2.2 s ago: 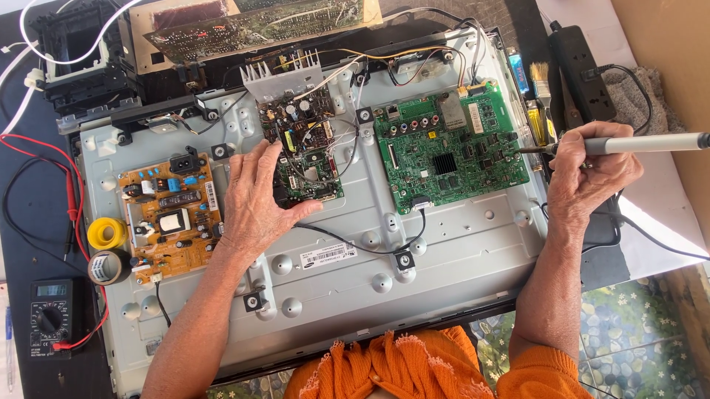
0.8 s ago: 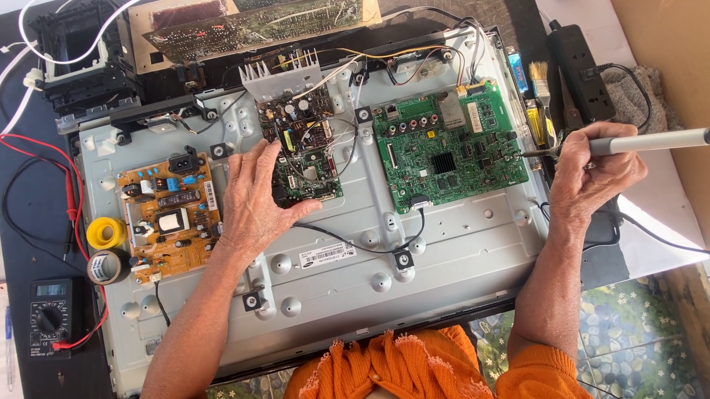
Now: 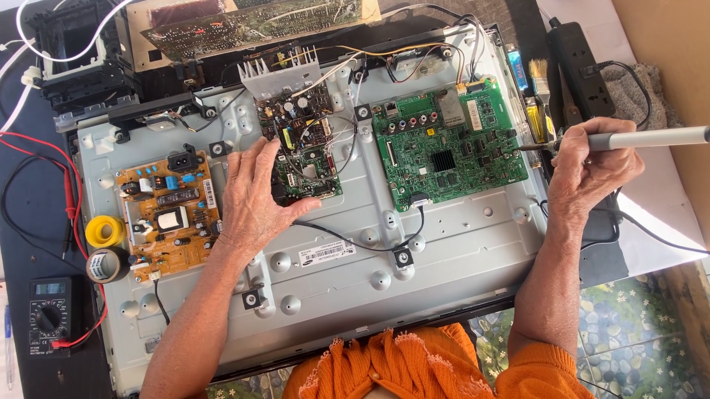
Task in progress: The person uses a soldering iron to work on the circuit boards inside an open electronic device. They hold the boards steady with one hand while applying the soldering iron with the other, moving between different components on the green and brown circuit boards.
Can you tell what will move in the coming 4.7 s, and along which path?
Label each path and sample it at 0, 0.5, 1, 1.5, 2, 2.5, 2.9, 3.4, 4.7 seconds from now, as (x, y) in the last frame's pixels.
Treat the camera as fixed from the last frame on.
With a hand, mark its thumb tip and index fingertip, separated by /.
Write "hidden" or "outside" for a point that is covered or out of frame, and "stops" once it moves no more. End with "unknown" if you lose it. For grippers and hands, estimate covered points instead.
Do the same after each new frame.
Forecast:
right hand: (588, 138)/(592, 161) (580, 129)/(574, 142) (578, 131)/(572, 140) (581, 130)/(583, 151) (580, 131)/(577, 147) (581, 128)/(576, 143) (579, 128)/(574, 137) (576, 130)/(571, 138) (574, 130)/(568, 137)

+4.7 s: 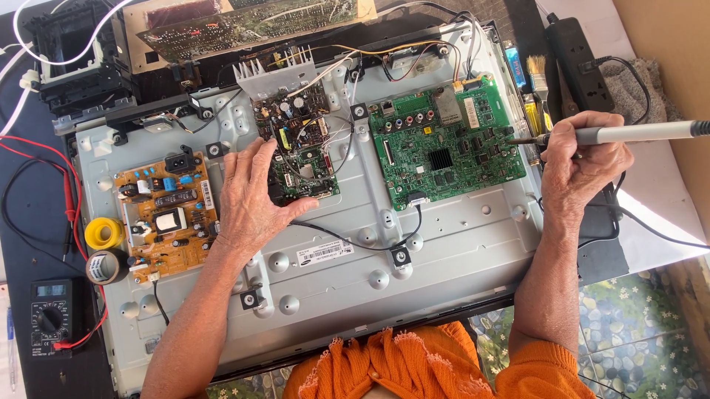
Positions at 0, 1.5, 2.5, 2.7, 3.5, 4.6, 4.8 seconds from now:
right hand: (570, 124)/(565, 132) (567, 119)/(564, 128) (565, 117)/(562, 125) (563, 116)/(561, 125) (556, 119)/(553, 126) stops

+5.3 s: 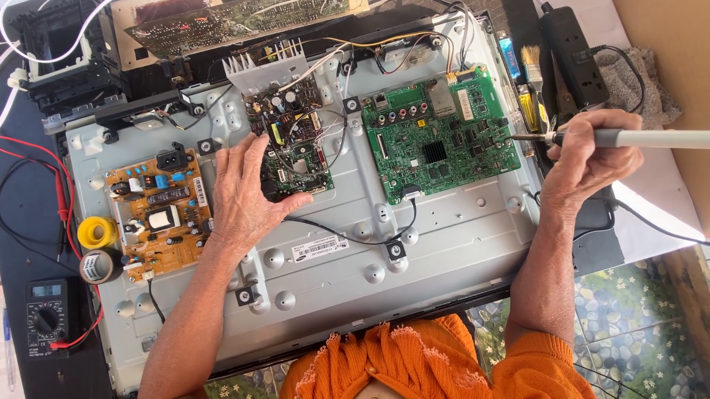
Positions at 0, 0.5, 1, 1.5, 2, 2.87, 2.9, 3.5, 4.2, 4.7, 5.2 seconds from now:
white and grey soldering iron: (632, 139) (559, 146) (534, 124) (513, 118) (493, 104) (483, 121) (483, 120) stops
right hand: (587, 121)/(578, 122) (502, 139)/(506, 132) (502, 141)/(482, 133) (455, 131)/(461, 121) (428, 135)/(446, 114) (427, 145)/(447, 128) stops

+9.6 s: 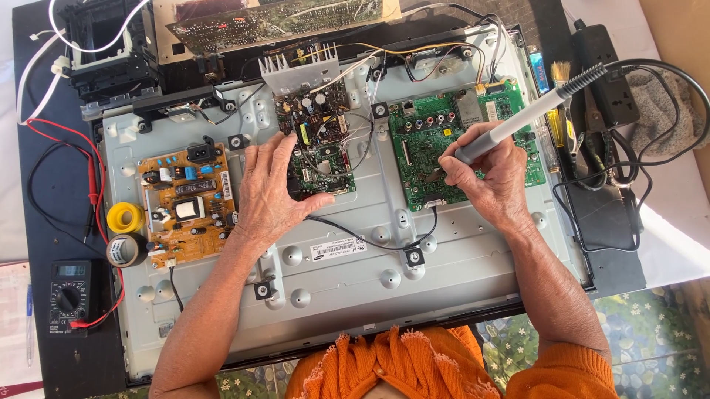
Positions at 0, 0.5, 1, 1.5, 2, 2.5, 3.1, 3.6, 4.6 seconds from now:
white and grey soldering iron: (501, 131) (507, 129) (398, 112) (390, 120) (396, 108) (387, 120) (395, 130) (381, 156) (377, 168)
right hand: (442, 158)/(461, 144) (444, 156)/(462, 140) (348, 151)/(357, 131) (355, 159)/(352, 141) (357, 149)/(359, 135) (347, 153)/(352, 139) (350, 147)/(356, 130) (335, 161)/(336, 147) (335, 163)/(336, 147)

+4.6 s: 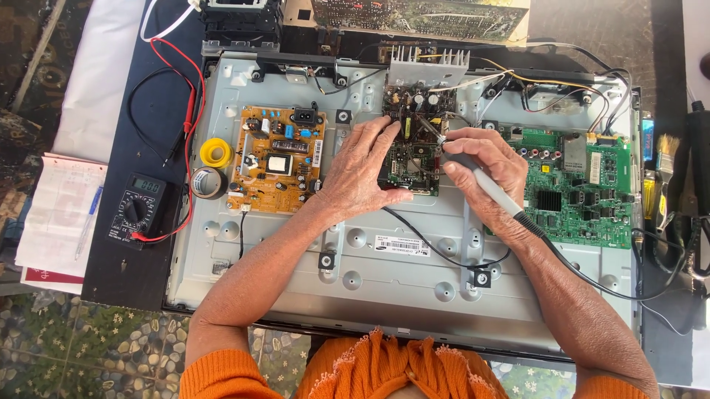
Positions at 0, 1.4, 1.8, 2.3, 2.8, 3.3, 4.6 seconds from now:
white and grey soldering iron: (484, 182) (501, 179) (483, 187) (485, 180) (488, 178) (489, 174) (477, 154)
right hand: (444, 164)/(449, 149) (448, 175)/(452, 162) (430, 183)/(437, 169) (432, 176)/(441, 164) (434, 176)/(443, 163) (437, 172)/(445, 160) (426, 161)/(430, 147)

